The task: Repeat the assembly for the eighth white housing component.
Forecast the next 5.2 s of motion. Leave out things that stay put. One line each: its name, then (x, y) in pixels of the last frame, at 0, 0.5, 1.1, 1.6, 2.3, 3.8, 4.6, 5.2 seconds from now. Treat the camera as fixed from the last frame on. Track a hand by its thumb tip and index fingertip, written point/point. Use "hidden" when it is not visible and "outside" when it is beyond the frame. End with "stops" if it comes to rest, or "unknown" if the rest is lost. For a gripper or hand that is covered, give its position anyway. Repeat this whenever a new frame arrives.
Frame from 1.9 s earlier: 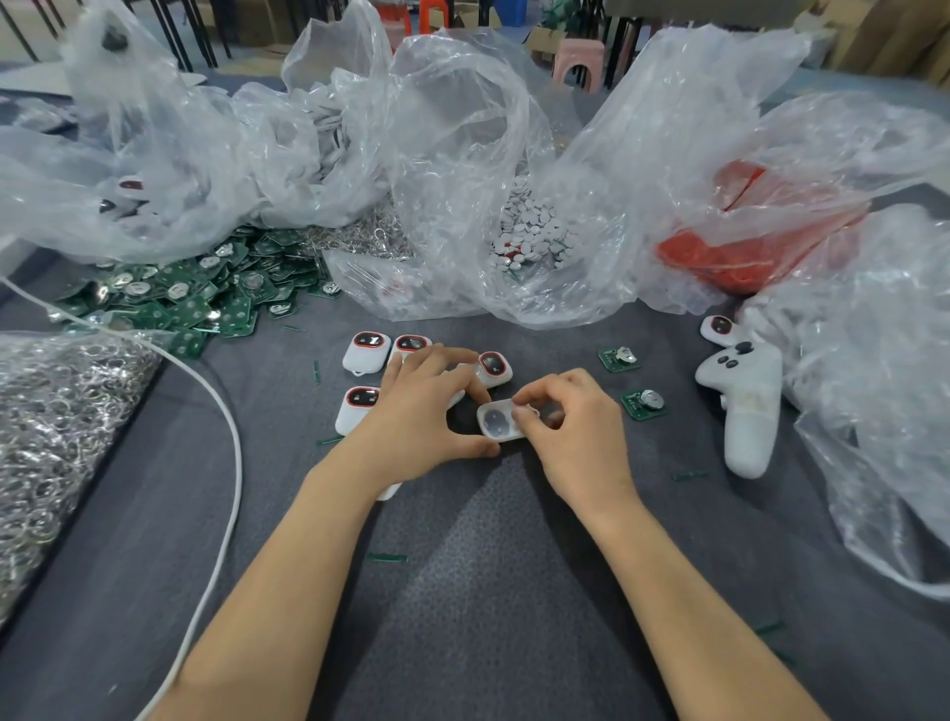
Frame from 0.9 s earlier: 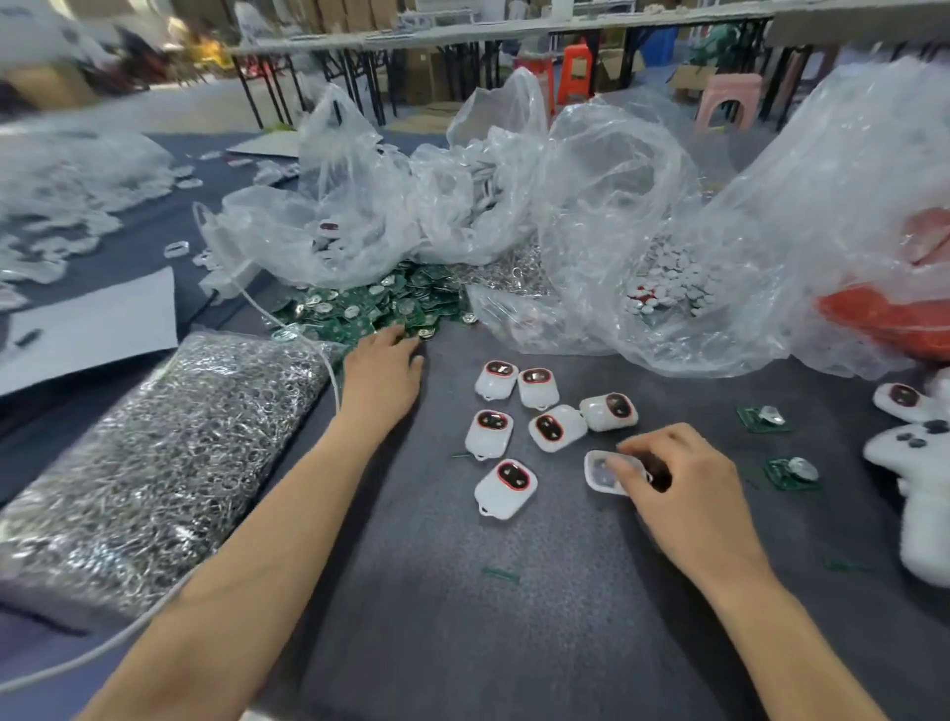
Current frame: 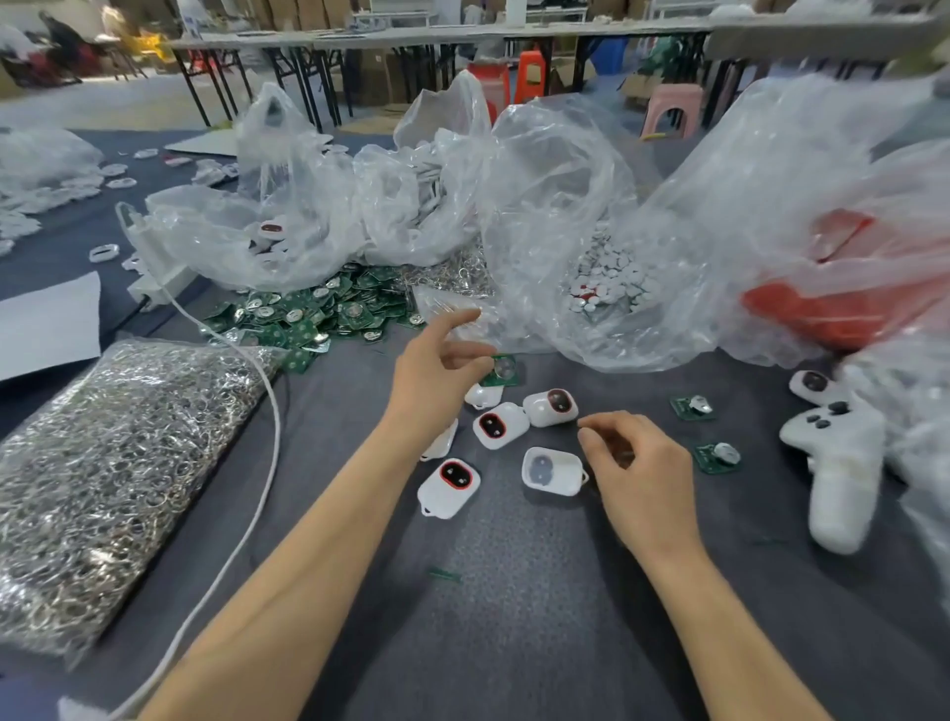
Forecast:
white housing shell with key loop: (552, 471) (552, 471) (552, 471) (558, 471) (570, 474) (572, 480) stops
green circuit board with coin battery: (500, 370) (565, 416) (584, 415) (604, 417) (602, 443) (575, 478) (578, 478) (580, 484)
left hand: (488, 361)/(483, 311) (542, 403)/(545, 367) (546, 423)/(551, 399) (531, 462)/(568, 421) (590, 515)/(565, 443) (587, 511)/(550, 464) stops
right hand: (583, 430)/(576, 427) (577, 421)/(575, 407) (593, 422)/(600, 409) (597, 427)/(602, 398) (610, 433)/(614, 419) (584, 452)/(584, 454) stops

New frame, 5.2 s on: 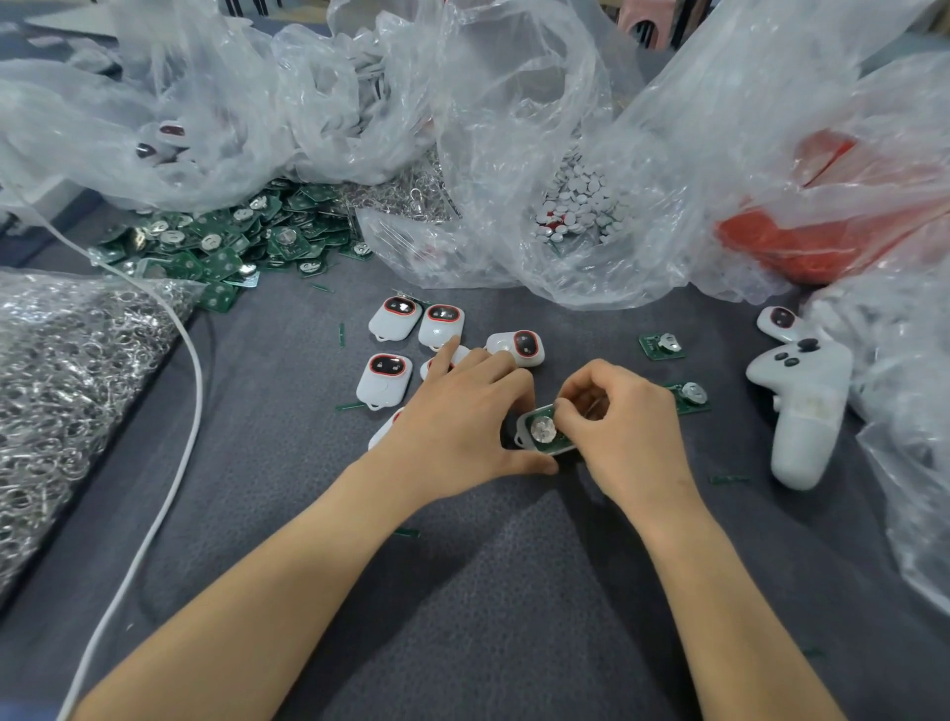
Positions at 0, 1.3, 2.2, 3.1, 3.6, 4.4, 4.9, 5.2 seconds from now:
white housing shell with key loop: (545, 431) (545, 434) (547, 436) (562, 392) (559, 400) (555, 422) (546, 409) (541, 405)
green circuit board with coin battery: (548, 430) (550, 432) (547, 432) (560, 387) (557, 395) (555, 420) (546, 406) (540, 404)
left hand: (560, 461)/(519, 412) (563, 462)/(530, 420) (543, 423)/(543, 403) (557, 393)/(567, 359) (554, 403)/(569, 370) (521, 403)/(532, 353) (271, 105)/(287, 105) (360, 115)/(378, 92)
right hand: (557, 402)/(559, 401) (548, 407)/(557, 404) (547, 417)/(543, 404) (561, 375)/(564, 362) (554, 378)/(569, 345) (545, 402)/(545, 390) (538, 391)/(539, 386) (533, 393)/(537, 389)

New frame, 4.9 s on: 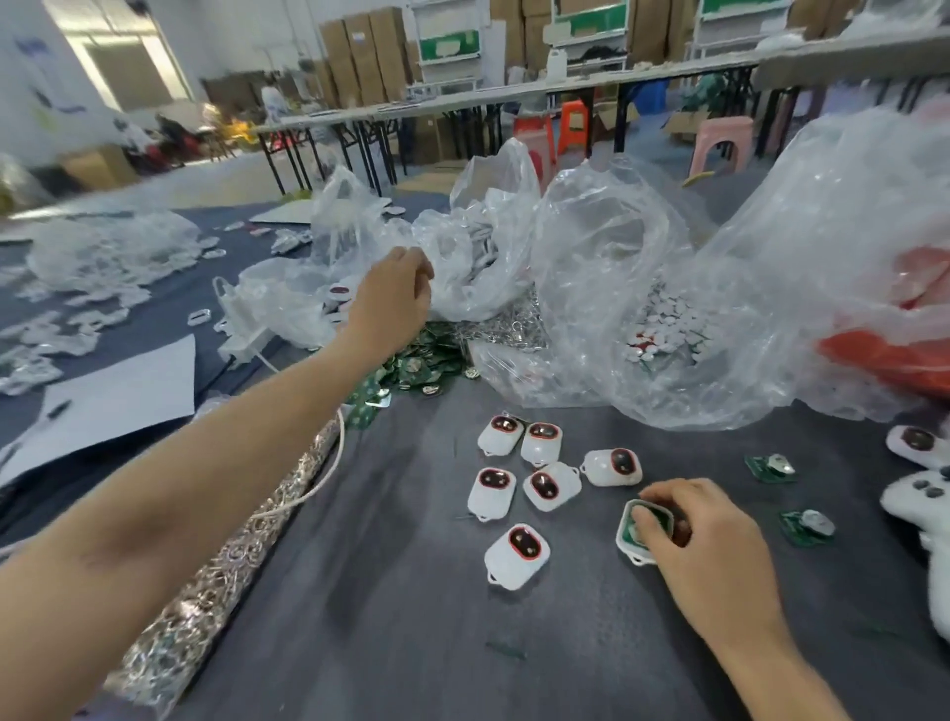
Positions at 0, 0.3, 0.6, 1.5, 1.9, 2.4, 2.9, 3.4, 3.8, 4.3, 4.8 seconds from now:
white housing shell with key loop: (646, 532) (640, 528) (640, 525) (641, 534) (640, 539) (642, 552) (642, 552) (642, 552) (642, 552) (642, 552) (642, 540)
plain white back cover: hidden hidden hidden hidden hidden (611, 435) (650, 481) (641, 488) (633, 484) (631, 479) (721, 493)
left hand: (413, 278)/(423, 276) (473, 273)/(487, 254) (490, 282)/(490, 282) (479, 261)/(473, 263) (466, 279)/(455, 275) (583, 429)/(599, 433) (612, 479)/(647, 481) (614, 487)/(623, 495) (593, 475)/(617, 469) (594, 476)/(615, 465) (671, 558)/(637, 474)
right hand: (636, 512)/(638, 507) (632, 514)/(635, 510) (630, 508)/(631, 507) (648, 514)/(635, 513) (655, 506)/(638, 511) (705, 458)/(674, 471) (669, 487)/(664, 453) (665, 495)/(646, 463) (668, 501)/(655, 468) (667, 499)/(654, 469) (716, 504)/(711, 452)

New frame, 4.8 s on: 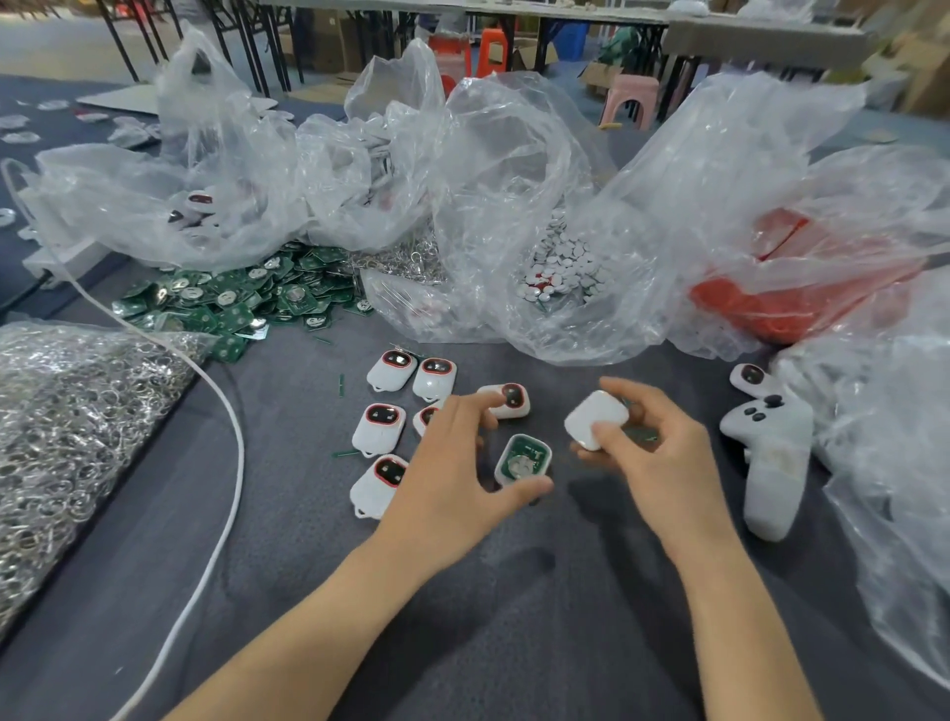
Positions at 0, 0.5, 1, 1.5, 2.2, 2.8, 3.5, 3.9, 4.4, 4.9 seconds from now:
white housing shell with key loop: (522, 464) (526, 468) (522, 465) (529, 470) (526, 472) (525, 472) (533, 463) (538, 444) (534, 448) (533, 455)
plain white back cover: (597, 419) (616, 508) (609, 508) (581, 450) (540, 469) (533, 467) (535, 450) (542, 434) (539, 442) (536, 450)
left hand: (548, 480)/(524, 403) (528, 490)/(532, 392) (519, 486)/(525, 401) (519, 489)/(532, 399) (522, 473)/(534, 440) (523, 473)/(527, 447) (532, 466)/(536, 442) (532, 424)/(541, 422) (521, 421)/(529, 430) (519, 429)/(537, 447)
right hand: (592, 430)/(592, 382) (620, 512)/(576, 471) (625, 517)/(573, 494) (582, 478)/(581, 434) (536, 492)/(525, 443) (535, 493)/(529, 452) (535, 458)/(529, 444) (541, 441)/(544, 423) (535, 440)/(537, 432) (545, 427)/(564, 485)

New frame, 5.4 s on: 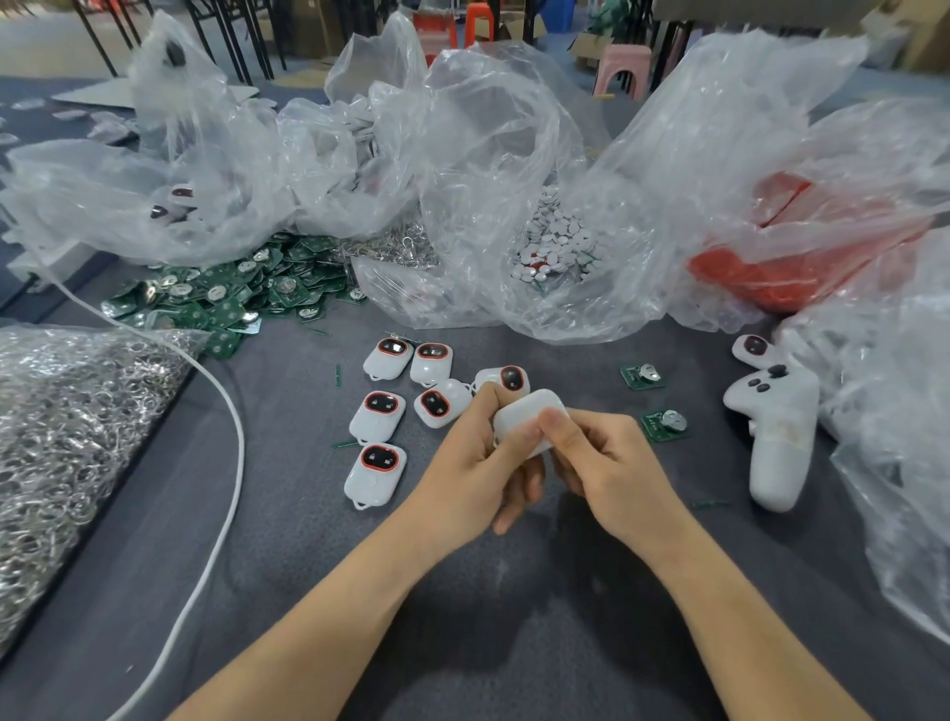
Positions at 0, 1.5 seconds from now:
white housing shell with key loop: (528, 427) (554, 441)
left hand: (541, 414)/(531, 426) (552, 445)/(559, 418)
right hand: (539, 405)/(533, 466) (543, 415)/(554, 452)

